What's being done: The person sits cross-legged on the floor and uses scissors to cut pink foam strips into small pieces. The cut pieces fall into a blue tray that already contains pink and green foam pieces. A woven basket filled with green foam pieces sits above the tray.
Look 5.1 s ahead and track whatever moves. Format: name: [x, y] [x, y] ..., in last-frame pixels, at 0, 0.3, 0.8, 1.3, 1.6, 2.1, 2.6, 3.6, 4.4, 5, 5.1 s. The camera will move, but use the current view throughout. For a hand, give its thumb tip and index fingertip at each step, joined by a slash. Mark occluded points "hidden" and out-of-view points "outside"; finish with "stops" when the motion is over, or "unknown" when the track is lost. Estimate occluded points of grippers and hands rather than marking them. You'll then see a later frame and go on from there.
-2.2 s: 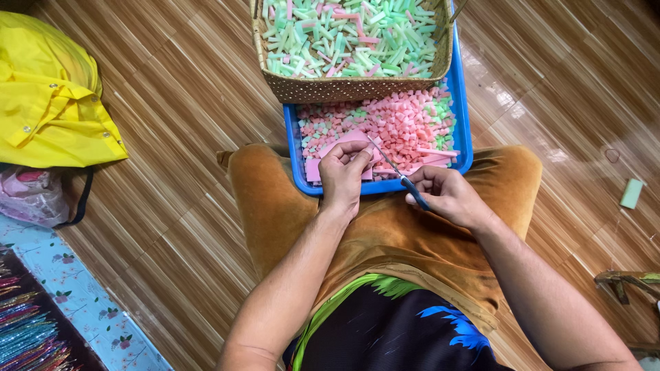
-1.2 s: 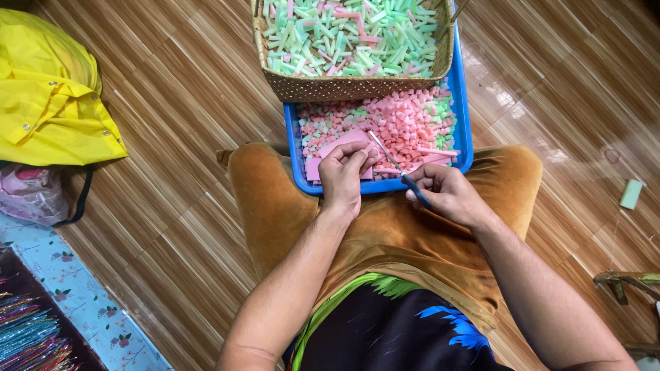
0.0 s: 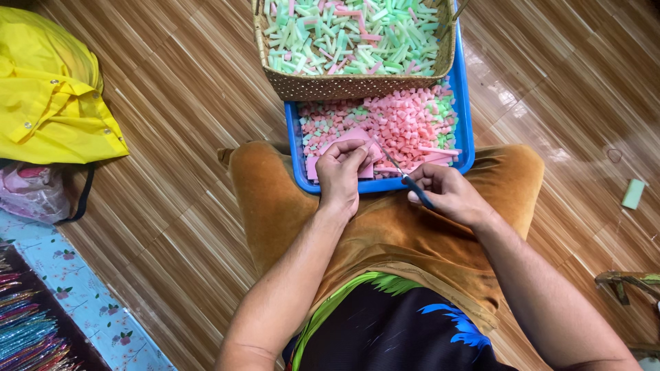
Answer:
blue-handled scissors: [405, 178] [402, 178] [411, 175] [445, 164] [457, 161] [454, 160] [435, 163] [418, 171] [415, 175] stops
thin pink foam strip: [439, 150] [439, 150] [439, 150] [439, 150] [443, 146] [413, 130] [391, 119] [376, 134] [375, 138] stops
left hand: [364, 148]/[362, 144] [367, 149]/[364, 145] [366, 147]/[362, 141] [405, 147]/[409, 137] [426, 154]/[427, 141] [417, 130]/[412, 129] [387, 123]/[385, 119] [370, 138]/[370, 133] [367, 142]/[366, 137] [371, 144]/[369, 138] [365, 146]/[367, 139]
right hand: [408, 196]/[407, 188] [406, 199]/[405, 190] [413, 193]/[412, 187] [447, 180]/[445, 173] [460, 177]/[457, 169] [457, 177]/[453, 169] [438, 181]/[436, 170] [423, 190]/[419, 179] [419, 193]/[416, 185] stops

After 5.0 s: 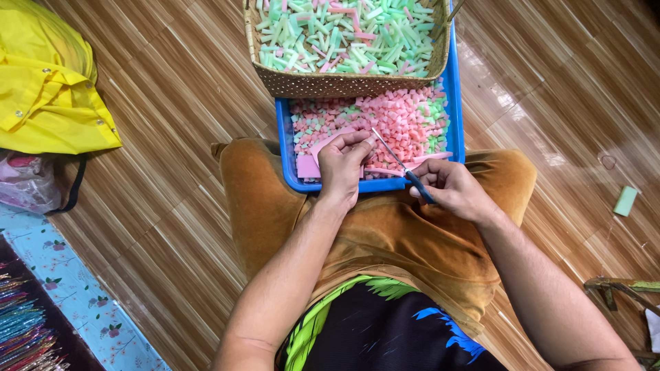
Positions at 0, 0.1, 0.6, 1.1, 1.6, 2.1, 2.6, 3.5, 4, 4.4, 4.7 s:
blue-handled scissors: [408, 172] [410, 172] [406, 174] [408, 174] [407, 172] [402, 174] [402, 173] [454, 163] [454, 166] [440, 166] [419, 169]
pink foam strip: [383, 171] [383, 171] [383, 171] [383, 171] [383, 171] [383, 171] [383, 171] [399, 163] [406, 155] [396, 142] [388, 131]
left hand: [370, 141]/[368, 135] [364, 142]/[366, 135] [369, 142]/[367, 136] [364, 142]/[364, 135] [362, 143]/[365, 137] [364, 142]/[360, 137] [362, 143]/[355, 137] [389, 161]/[394, 155] [402, 151]/[402, 147] [391, 136]/[397, 123] [380, 132]/[375, 112]
right hand: [412, 192]/[410, 183] [413, 190]/[412, 182] [409, 194]/[408, 186] [412, 192]/[410, 184] [410, 191]/[409, 185] [405, 193]/[404, 185] [407, 191]/[407, 187] [457, 180]/[449, 171] [455, 183]/[449, 173] [442, 185]/[444, 171] [421, 189]/[421, 175]

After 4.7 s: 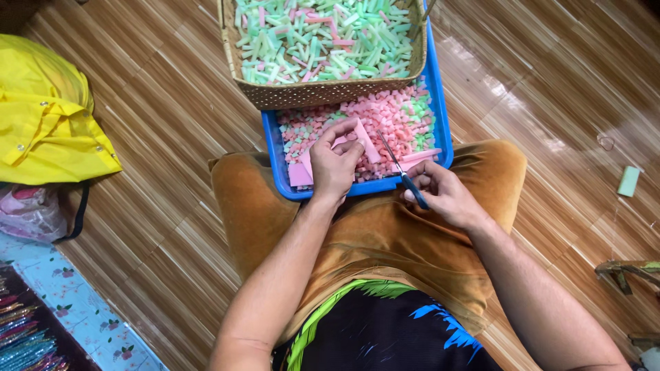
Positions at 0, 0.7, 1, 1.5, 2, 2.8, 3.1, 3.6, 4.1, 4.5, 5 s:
blue-handled scissors: [403, 175] [394, 183] [395, 184] [394, 182] [395, 180] [397, 176] [398, 175] [397, 180] [393, 180] [392, 177] [388, 183]
pink foam strip: [366, 141] [362, 141] [365, 145] [366, 144] [367, 146] [375, 150] [375, 155] [356, 155] [352, 154] [348, 154] [345, 155]
left hand: [361, 142]/[355, 123] [363, 150]/[352, 125] [366, 155]/[355, 130] [367, 154]/[355, 131] [370, 155]/[353, 128] [379, 161]/[363, 134] [378, 165]/[365, 138] [356, 157]/[355, 144] [350, 159]/[353, 150] [343, 160]/[344, 153] [346, 157]/[345, 152]
right hand: [407, 195]/[406, 180] [399, 202]/[399, 188] [399, 204]/[399, 190] [399, 201]/[400, 188] [399, 199]/[400, 186] [400, 194]/[402, 182] [401, 191]/[402, 181] [401, 199]/[402, 185] [397, 200]/[399, 187] [397, 196]/[398, 184] [393, 201]/[394, 187]

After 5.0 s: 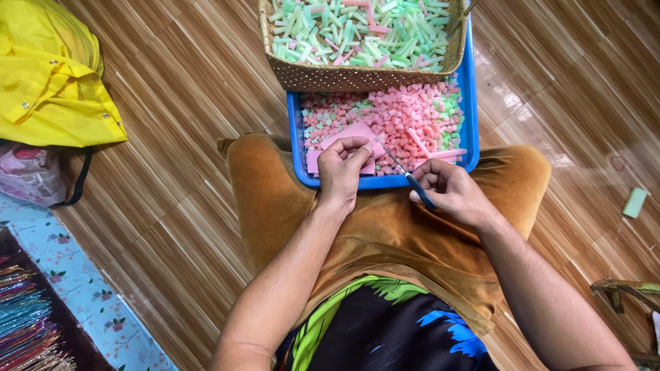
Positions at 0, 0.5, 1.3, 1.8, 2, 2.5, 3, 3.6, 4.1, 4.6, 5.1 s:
blue-handled scissors: [409, 177] [411, 174] [407, 175] [405, 178] [406, 175] [406, 178] [411, 170] [399, 176] [430, 170] [455, 170] [456, 168]
thin pink foam strip: [419, 142] [419, 142] [419, 142] [419, 142] [419, 142] [419, 142] [419, 142] [419, 142] [419, 142] [427, 137] [429, 129]
left hand: [369, 146]/[368, 141] [363, 145]/[361, 140] [361, 146]/[365, 140] [367, 147]/[366, 141] [366, 145]/[365, 141] [364, 146]/[365, 140] [364, 143]/[361, 139] [362, 144]/[357, 140] [374, 126]/[368, 121] [417, 136]/[429, 130] [420, 134]/[422, 125]
right hand: [412, 196]/[414, 182] [415, 193]/[414, 179] [410, 194]/[412, 180] [408, 196]/[410, 182] [409, 195]/[412, 180] [408, 197]/[410, 181] [413, 188]/[415, 174] [403, 196]/[405, 180] [432, 190]/[432, 174] [456, 187]/[457, 174] [456, 186]/[458, 172]

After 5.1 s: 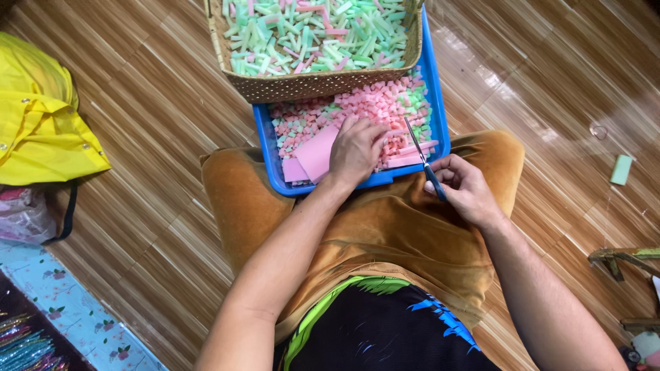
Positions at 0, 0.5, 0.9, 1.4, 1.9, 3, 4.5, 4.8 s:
blue-handled scissors: [427, 167] [407, 172] [388, 178] [387, 177] [380, 181] [383, 182] [377, 183] [377, 185]
thin pink foam strip: [392, 134] [353, 137] [347, 148] [336, 154] [334, 159] [331, 157] stops
left hand: [387, 138]/[388, 129] [349, 147]/[348, 136] [342, 157]/[341, 150] [337, 158]/[332, 155] [342, 159]/[336, 154] [336, 160]/[331, 153] stops
right hand: [428, 185]/[430, 171] [410, 191]/[411, 176] [391, 196]/[394, 183] [392, 196]/[394, 182] [385, 200]/[388, 186] [388, 199]/[389, 187] [382, 201]/[384, 187] [382, 204]/[383, 189]

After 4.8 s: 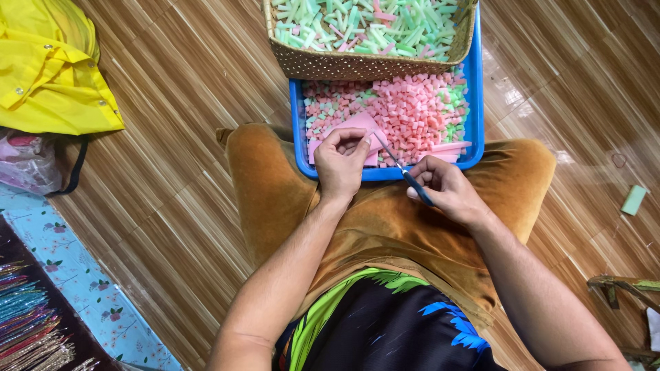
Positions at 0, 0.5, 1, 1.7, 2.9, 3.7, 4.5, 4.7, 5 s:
blue-handled scissors: [405, 173] [405, 172] [442, 166] [485, 163] [441, 162] [417, 170] [419, 168] [421, 164] [424, 162]
wide pink foam strip: [451, 146] [451, 146] [451, 146] [463, 138] [399, 106] [393, 116] [398, 117] [405, 121] [410, 125]
left hand: [367, 138]/[363, 133] [369, 137]/[361, 132] [382, 128]/[376, 116] [447, 137]/[448, 138] [394, 123]/[398, 108] [398, 138]/[387, 115] [400, 137]/[389, 111] [409, 142]/[395, 114] [414, 144]/[399, 115]
right hand: [409, 192]/[411, 178] [409, 190]/[413, 179] [444, 186]/[445, 172] [484, 178]/[476, 168] [442, 181]/[438, 171] [418, 188]/[417, 179] [420, 187]/[419, 177] [422, 183]/[419, 172] [424, 180]/[421, 170]

